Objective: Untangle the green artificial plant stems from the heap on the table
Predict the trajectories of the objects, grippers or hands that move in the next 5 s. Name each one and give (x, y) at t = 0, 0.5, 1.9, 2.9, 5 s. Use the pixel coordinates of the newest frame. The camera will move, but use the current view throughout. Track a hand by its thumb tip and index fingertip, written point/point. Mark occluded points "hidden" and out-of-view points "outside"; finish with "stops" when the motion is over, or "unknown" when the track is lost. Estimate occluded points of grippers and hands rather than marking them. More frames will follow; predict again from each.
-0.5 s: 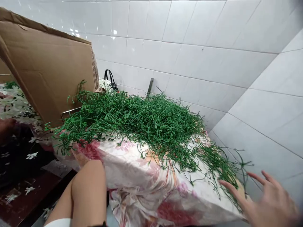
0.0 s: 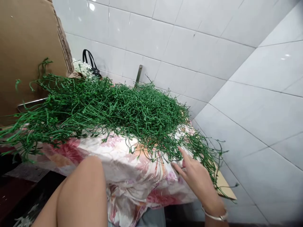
green branched plastic stem: hidden hidden hidden (97, 106) (126, 78)
right hand: (176, 161)/(178, 148) (156, 133)/(156, 125) (143, 114)/(144, 105) (98, 104)/(101, 101) (129, 66)/(139, 68)

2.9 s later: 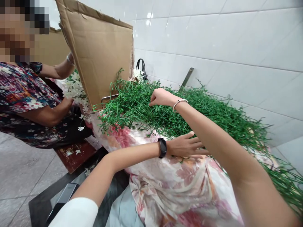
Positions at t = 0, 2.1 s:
green branched plastic stem: (148, 107) (178, 84)
left hand: (201, 158)/(211, 152) (198, 147)/(217, 142)
right hand: (150, 105)/(152, 103) (185, 72)/(197, 74)

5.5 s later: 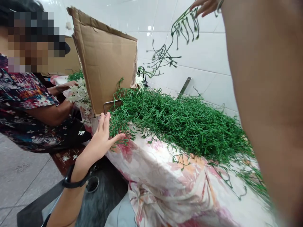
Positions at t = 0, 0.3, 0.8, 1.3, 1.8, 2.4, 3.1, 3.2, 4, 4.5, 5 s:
green branched plastic stem: hidden hidden (228, 56) (291, 132) outside (237, 145) (222, 148) (223, 149) (211, 160) (213, 165) (214, 157)
left hand: (122, 134)/(109, 112) (119, 132)/(104, 110) (205, 226)/(206, 161) (282, 143)/(262, 134) (265, 114)/(270, 117) (231, 136)/(225, 135) (215, 137)/(220, 140) (223, 140)/(219, 142) (218, 157)/(215, 154) (217, 160)/(215, 156) (221, 153)/(219, 152)

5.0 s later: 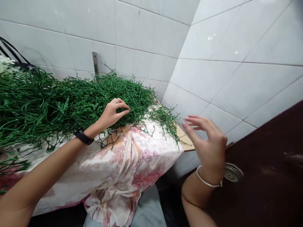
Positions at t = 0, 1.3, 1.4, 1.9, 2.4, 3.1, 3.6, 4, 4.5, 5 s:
green branched plastic stem: (128, 117) (125, 109) (125, 107) (123, 110) (120, 113) (120, 112) (118, 112) (119, 113) (118, 111) (118, 110)
left hand: (129, 111)/(129, 110) (126, 105)/(125, 102) (126, 105)/(123, 100) (122, 104)/(121, 102) (119, 107)/(119, 106) (120, 108)/(120, 108) (117, 107)/(117, 106) (119, 108)/(119, 108) (117, 107)/(117, 106) (116, 105)/(115, 105)
right hand: (185, 126)/(185, 121) (127, 103)/(128, 104) (125, 103)/(126, 102) (125, 103)/(127, 105) (123, 106)/(126, 110) (123, 105)/(121, 105) (122, 108)/(118, 106) (121, 104)/(122, 110) (122, 107)/(119, 104) (123, 105)/(124, 107)

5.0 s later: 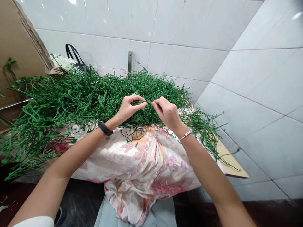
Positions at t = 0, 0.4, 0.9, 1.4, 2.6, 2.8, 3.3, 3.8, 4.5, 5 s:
left hand: (147, 104)/(145, 104) (140, 93)/(140, 94) (140, 94)/(138, 94) (142, 97)/(141, 96) (148, 103)/(149, 102) (147, 104)/(147, 101) (149, 104)/(148, 103) (149, 104)/(149, 103) (148, 104)/(147, 104) (148, 103)/(147, 104)
right hand: (153, 104)/(153, 106) (158, 104)/(159, 108) (160, 99)/(162, 112) (156, 104)/(161, 115) (157, 101)/(154, 97) (157, 101)/(155, 99) (155, 103)/(155, 105) (155, 103)/(152, 102) (148, 109)/(151, 106) (151, 109)/(150, 107)

